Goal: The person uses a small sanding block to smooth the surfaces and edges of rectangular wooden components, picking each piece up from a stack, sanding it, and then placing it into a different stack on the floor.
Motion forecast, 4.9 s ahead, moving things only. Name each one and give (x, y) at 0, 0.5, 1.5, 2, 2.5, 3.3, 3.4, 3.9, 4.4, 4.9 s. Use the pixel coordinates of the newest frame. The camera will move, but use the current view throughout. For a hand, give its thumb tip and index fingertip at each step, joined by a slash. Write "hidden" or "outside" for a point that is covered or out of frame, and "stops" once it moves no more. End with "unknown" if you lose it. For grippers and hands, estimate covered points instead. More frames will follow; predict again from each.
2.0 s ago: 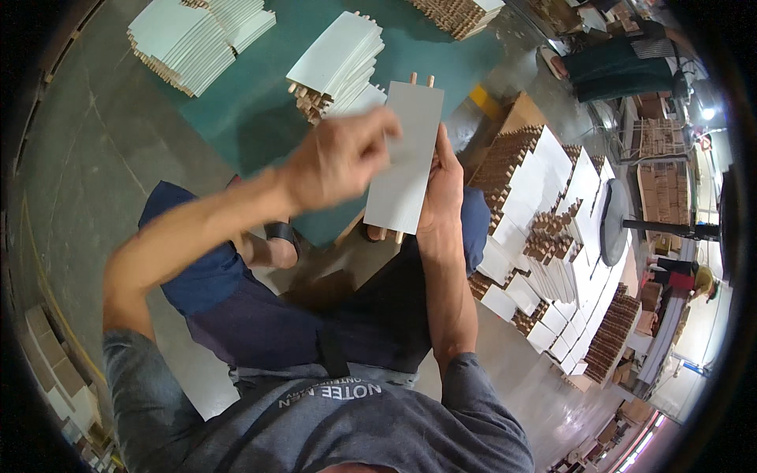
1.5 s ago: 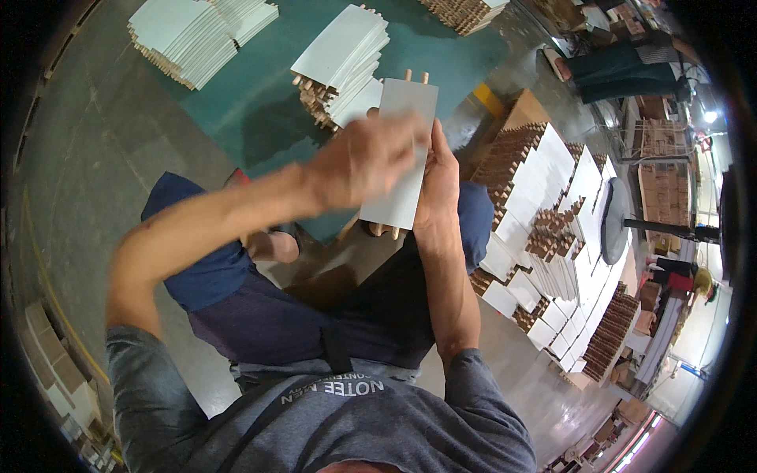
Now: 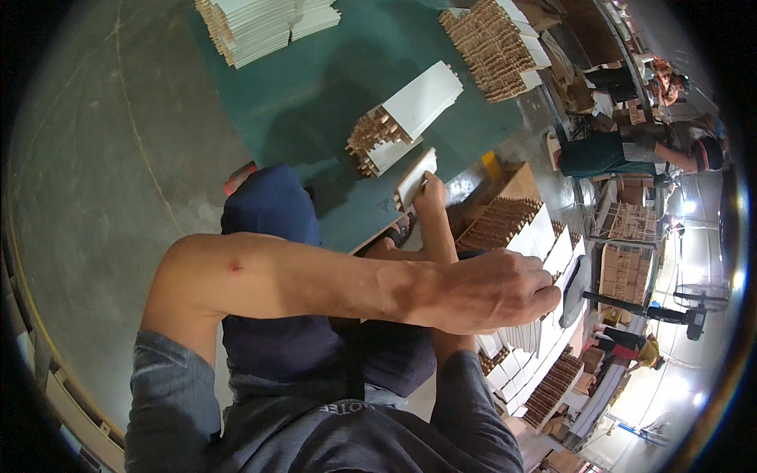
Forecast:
small thin metal scraper blade: hidden hidden hidden (547, 186) (494, 162) (476, 154) (478, 153) (494, 145) (481, 131) (477, 177)
white rectangular board with dowels: (415, 179) (387, 146) stops
white rectangular board with dowels: (471, 338) (471, 338) (471, 338) (471, 338) (471, 338) (451, 348) (463, 363) (547, 301) (464, 196) (458, 193)
left hand: (515, 297)/(523, 290) (501, 273)/(513, 260) (503, 265)/(515, 254) (524, 184)/(540, 175) (485, 163)/(493, 157) (466, 155)/(472, 150) (468, 155)/(475, 150) (486, 148)/(495, 140) (468, 133)/(478, 126) (467, 176)/(477, 172)
right hand: (419, 166)/(413, 164) (413, 149)/(414, 145) (384, 174)/(376, 150) (449, 296)/(453, 289) (448, 337)/(431, 335) (431, 352)/(431, 345) (437, 367)/(439, 354) (547, 318)/(544, 282) (483, 198)/(453, 171) (470, 200)/(441, 183)

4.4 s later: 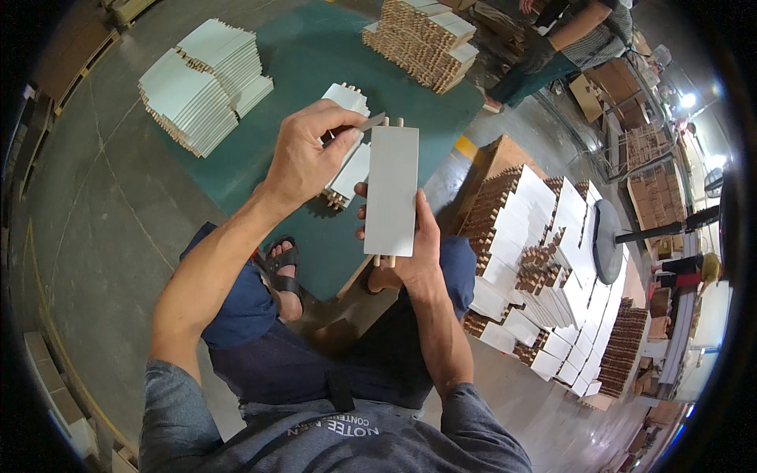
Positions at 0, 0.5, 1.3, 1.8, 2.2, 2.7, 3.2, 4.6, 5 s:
small thin metal scraper blade: (367, 123) (392, 168) (391, 152) (391, 164) (384, 148) (383, 148) hidden (368, 145) (404, 224)
white rectangular board with dowels: (392, 192) (384, 190) (389, 188) (384, 191) (382, 191) (376, 196) (392, 185) (376, 211) (388, 205)
left hand: (353, 131)/(362, 120) (381, 171)/(390, 163) (379, 168)/(399, 157) (380, 167)/(397, 160) (378, 158)/(391, 154) (376, 156)/(384, 148) (388, 226)/(395, 222) (362, 159)/(367, 151) (376, 211)/(396, 206)
right hand: (422, 186)/(379, 172) (413, 193)/(374, 187) (418, 191)/(385, 186) (410, 192)/(375, 188) (407, 190)/(375, 184) (400, 195)/(368, 190) (415, 187)/(383, 175) (407, 190)/(369, 186) (414, 189)/(381, 180)

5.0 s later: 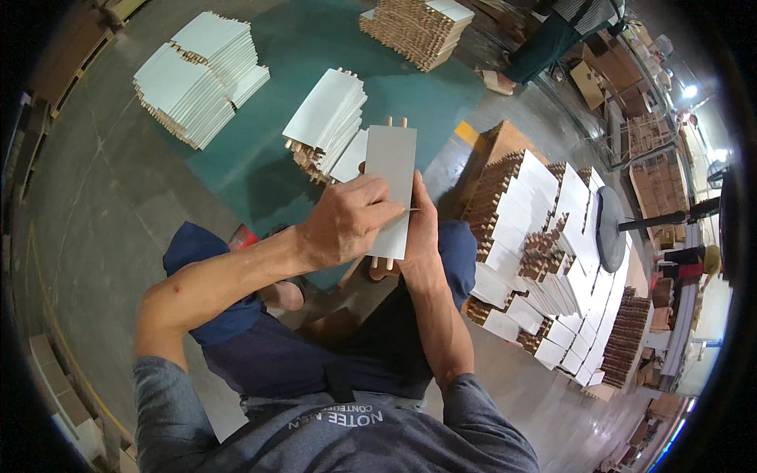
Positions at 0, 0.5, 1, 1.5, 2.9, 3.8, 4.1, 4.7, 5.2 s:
small thin metal scraper blade: (406, 210) hidden hidden hidden hidden (400, 122) (413, 130) (434, 145) (404, 148)
white rectangular board with dowels: (389, 192) (391, 192) (389, 197) (409, 183) (370, 178) (359, 153) stops
left hand: (377, 197)/(397, 192) (380, 201)/(403, 189) (375, 175)/(396, 163) (389, 207)/(405, 201) (421, 242)/(419, 227) (380, 130)/(392, 119) (359, 135)/(373, 127) (405, 153)/(411, 150) (391, 155)/(396, 147)
right hand: (415, 174)/(381, 166) (416, 173)/(381, 168) (418, 176)/(383, 167) (437, 165)/(403, 152) (385, 168)/(393, 158) (392, 279)/(385, 261) (500, 328)/(492, 329) (508, 318)/(497, 314) (496, 320)/(491, 325)

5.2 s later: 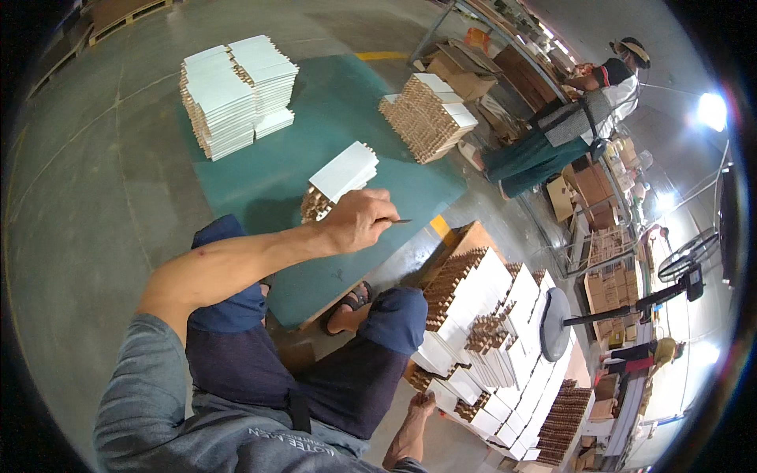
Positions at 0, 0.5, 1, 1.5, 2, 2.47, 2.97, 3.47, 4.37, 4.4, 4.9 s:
small thin metal scraper blade: (399, 221) (396, 227) (396, 211) (396, 195) (394, 185) (399, 190) hidden hidden (393, 282) (393, 284) (393, 268)
white rectangular board with dowels: (442, 396) (438, 416) (504, 312) (422, 228) (399, 233) (397, 234) (404, 232) (402, 232) (396, 231) (400, 230) (390, 232)
left hand: (388, 224)/(393, 219) (386, 230)/(392, 226) (404, 220)/(408, 219) (387, 198)/(392, 195) (384, 191)/(392, 184) (382, 197)/(394, 191) (391, 244)/(401, 240) (380, 223)/(395, 220) (380, 261)/(391, 258) (379, 265)/(391, 262) (384, 257)/(393, 255)
right hand: (433, 391)/(428, 395) (418, 424)/(423, 411) (492, 323)/(506, 293) (455, 255)/(427, 228) (410, 249)/(371, 234) (407, 250)/(372, 240) (409, 248)/(385, 233) (410, 245)/(386, 231) (405, 246)/(381, 233) (404, 245)/(381, 233) (397, 249)/(373, 239)

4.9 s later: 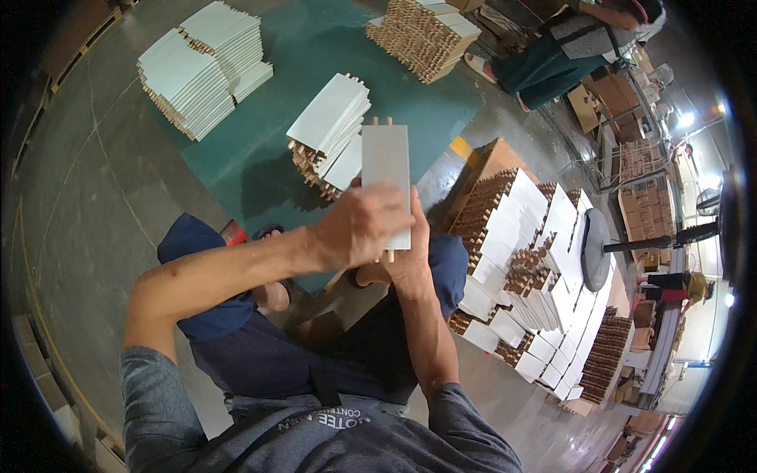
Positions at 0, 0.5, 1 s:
small thin metal scraper blade: (408, 223) (405, 203) (401, 181)
white rectangular board with dowels: (386, 187) (391, 184) (407, 196)
left hand: (395, 209)/(407, 204) (401, 244)/(415, 238) (387, 189)/(394, 181)
right hand: (414, 191)/(382, 184) (426, 187)/(383, 173) (421, 187)/(399, 177)

